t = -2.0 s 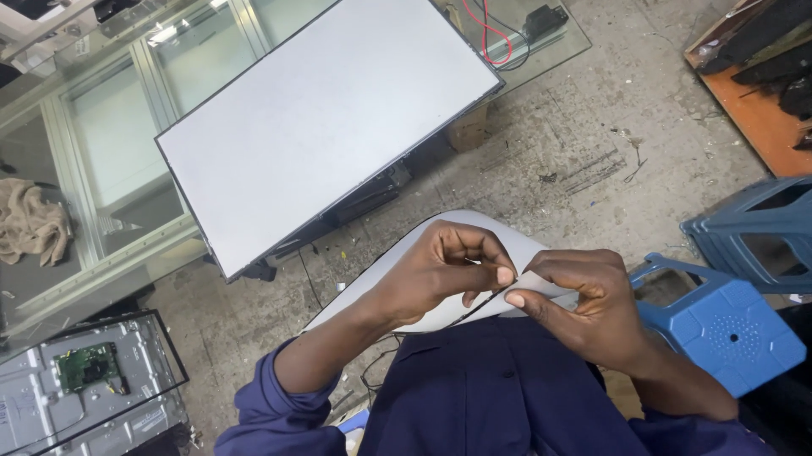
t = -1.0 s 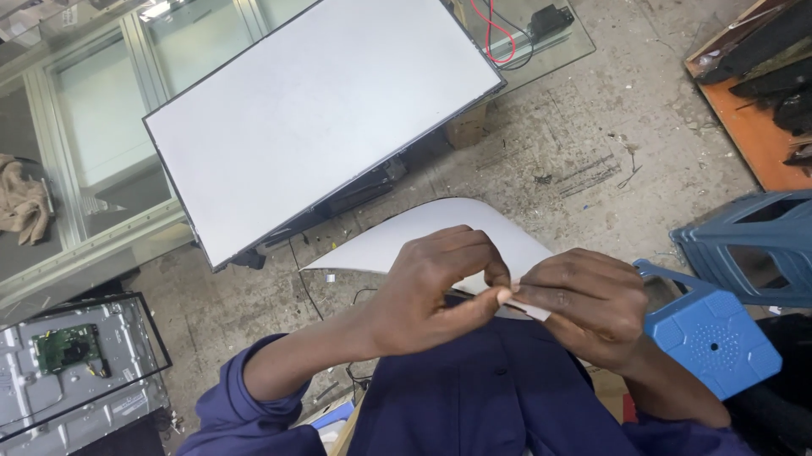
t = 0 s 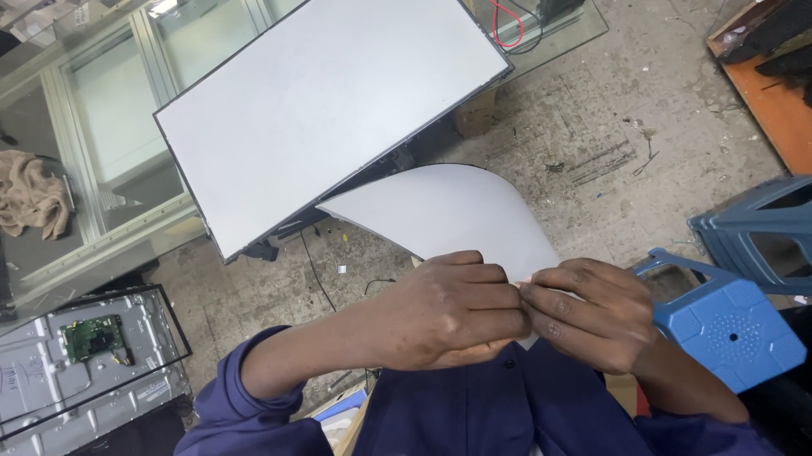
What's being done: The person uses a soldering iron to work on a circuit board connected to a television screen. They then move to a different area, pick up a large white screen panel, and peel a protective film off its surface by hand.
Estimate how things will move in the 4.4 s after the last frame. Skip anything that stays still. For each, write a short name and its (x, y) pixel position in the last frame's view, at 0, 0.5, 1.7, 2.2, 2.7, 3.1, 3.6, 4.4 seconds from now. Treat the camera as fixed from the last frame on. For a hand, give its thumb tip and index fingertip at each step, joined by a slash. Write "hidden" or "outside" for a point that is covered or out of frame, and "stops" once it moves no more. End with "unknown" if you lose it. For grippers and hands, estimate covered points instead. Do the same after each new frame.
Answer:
flexible white screen sheet with black edge: (450, 218) (461, 211) (476, 217) (482, 217) (483, 224) (485, 229) (491, 237) (472, 340)
left hand: (518, 335)/(520, 331) (522, 329)/(514, 328) (527, 345)/(532, 344) (530, 334)/(532, 334) (532, 344)/(527, 343) (536, 341)/(528, 337) (532, 312)/(534, 306) (540, 278)/(550, 283)
right hand: (521, 309)/(526, 309) (522, 309)/(531, 313) (528, 317)/(534, 314) (523, 313)/(544, 315) (534, 325)/(529, 329) (528, 316)/(524, 327) (537, 302)/(530, 313) (526, 297)/(537, 314)

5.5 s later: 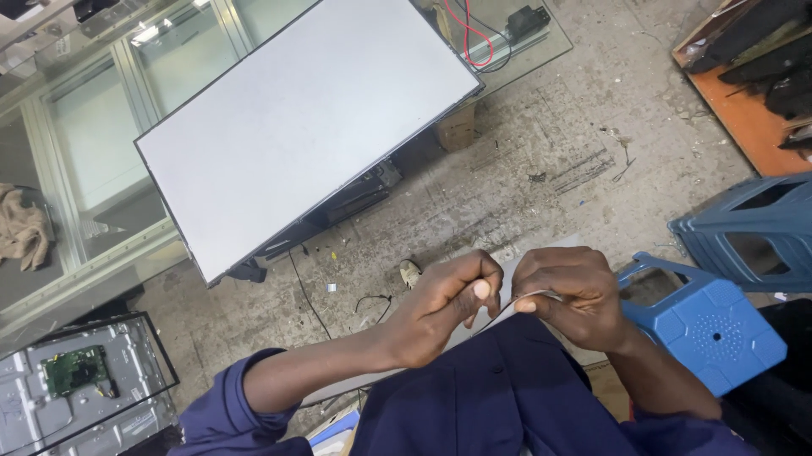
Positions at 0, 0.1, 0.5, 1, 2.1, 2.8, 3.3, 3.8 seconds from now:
flexible white screen sheet with black edge: (488, 317) (489, 317) (453, 348) (442, 352) (479, 297) (452, 337) (467, 329) (496, 292)
left hand: (481, 278)/(499, 301) (492, 275)/(502, 304) (518, 299)/(526, 298) (518, 299)/(522, 302) (513, 302)/(518, 289) (507, 305)/(510, 308) (490, 275)/(499, 300) (407, 259)/(399, 282)
right hand: (513, 295)/(510, 306) (514, 296)/(513, 307) (514, 304)/(519, 313) (513, 304)/(528, 318) (514, 294)/(514, 307) (504, 305)/(513, 321) (518, 297)/(515, 306) (585, 245)/(589, 265)

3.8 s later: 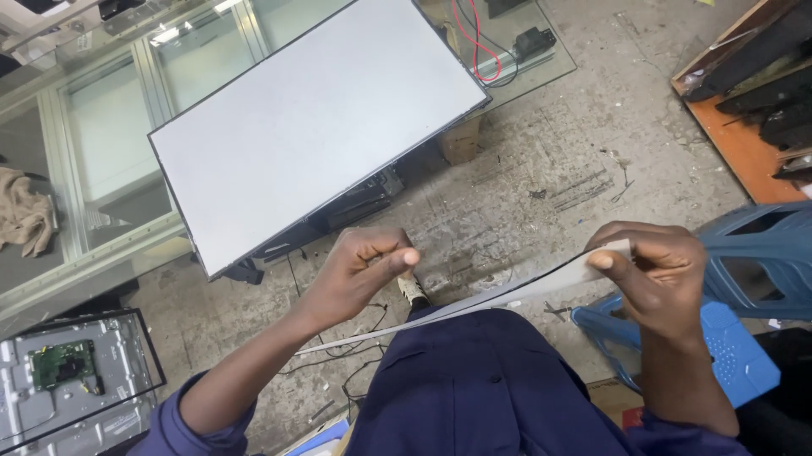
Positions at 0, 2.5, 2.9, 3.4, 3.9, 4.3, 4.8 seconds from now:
flexible white screen sheet with black edge: (501, 295) (399, 298) (397, 308) (410, 324) (406, 338) (397, 331) (400, 323)
left hand: (417, 257)/(408, 280) (365, 295)/(367, 290) (372, 300)/(374, 297) (380, 303)/(383, 298) (371, 296)/(372, 290) (371, 299)/(374, 294) (379, 301)/(381, 295)

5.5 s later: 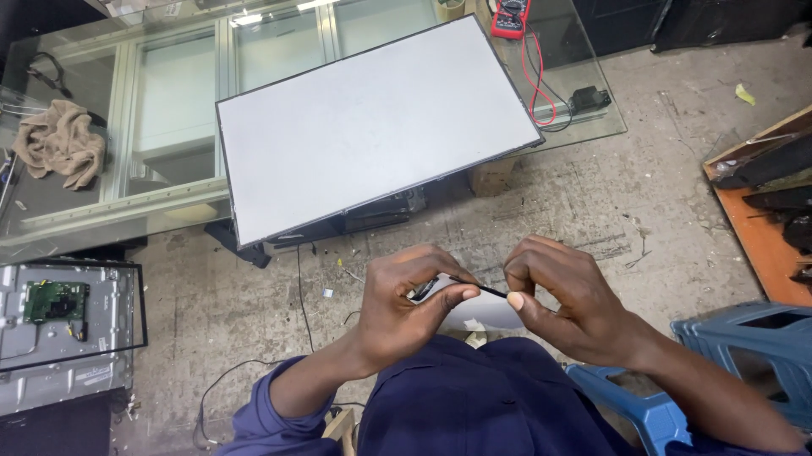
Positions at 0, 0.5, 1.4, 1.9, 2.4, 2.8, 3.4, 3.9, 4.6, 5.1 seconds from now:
flexible white screen sheet with black edge: (488, 310) (497, 297) (486, 302) (493, 306) (496, 306) (489, 298) (485, 296) (498, 288) (504, 290) (491, 286)
left hand: (477, 285)/(476, 280) (449, 269)/(449, 268) (468, 278)/(463, 277) (474, 290)/(470, 287) (473, 294)/(469, 291) (452, 293)/(448, 292) (461, 296)/(458, 296) (435, 290)/(433, 293) (451, 280)/(446, 276) (474, 287)/(470, 275)
right hand: (512, 285)/(504, 299) (555, 256)/(557, 275) (514, 278)/(519, 290) (525, 282)/(524, 291) (528, 284)/(533, 293) (529, 252)/(550, 271) (509, 279)/(520, 289) (570, 234)/(578, 249) (615, 272)/(627, 275) unknown

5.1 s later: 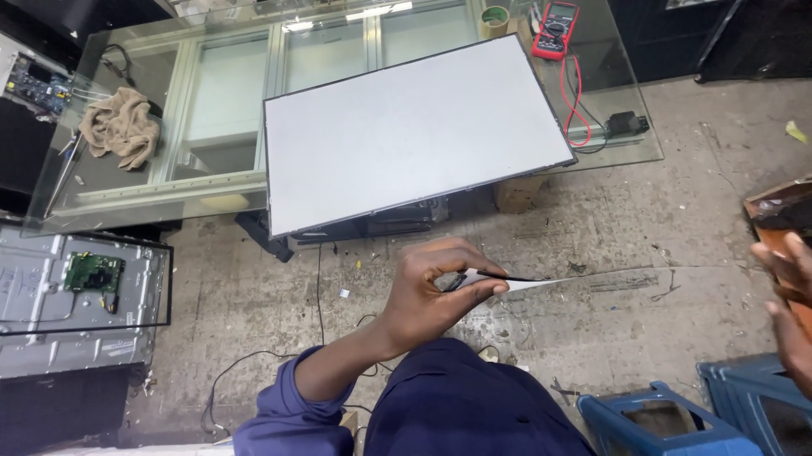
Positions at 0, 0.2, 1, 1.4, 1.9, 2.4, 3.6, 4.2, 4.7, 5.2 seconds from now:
flexible white screen sheet with black edge: (527, 286) (574, 283) (549, 319) (556, 323) (548, 306) (553, 298) (561, 301) (603, 294) (628, 305) (609, 327)
left hand: (509, 286)/(506, 275) (542, 303)/(540, 289) (529, 280)/(527, 278) (538, 280)/(530, 284) (543, 283)/(533, 284) (532, 290)/(539, 290) (515, 313)/(516, 306) (452, 295)/(456, 296) (351, 277)/(362, 248) (504, 287)/(505, 278)

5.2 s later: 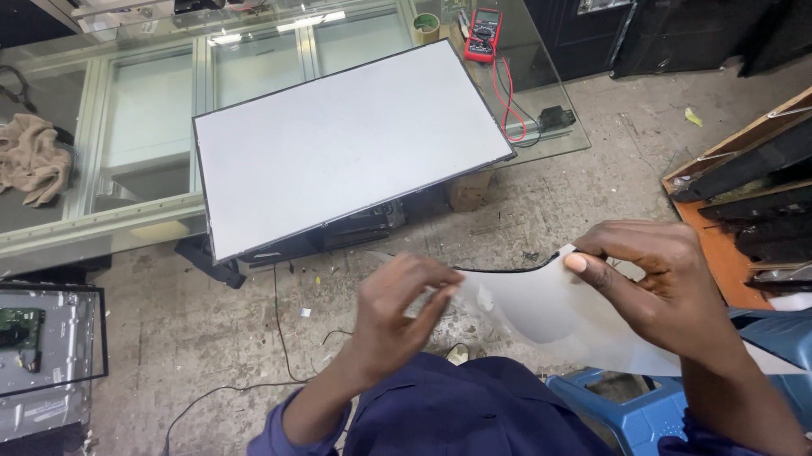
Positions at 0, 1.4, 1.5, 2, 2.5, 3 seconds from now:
left hand: (453, 288)/(453, 280) (492, 288)/(502, 293) (492, 282)/(505, 292) (499, 284)/(509, 295) (499, 283)/(505, 291) (491, 275)/(507, 280)
right hand: (567, 260)/(570, 273) (540, 273)/(554, 293) (542, 274)/(554, 294) (548, 278)/(562, 296) (554, 278)/(565, 294) (564, 268)/(574, 290)

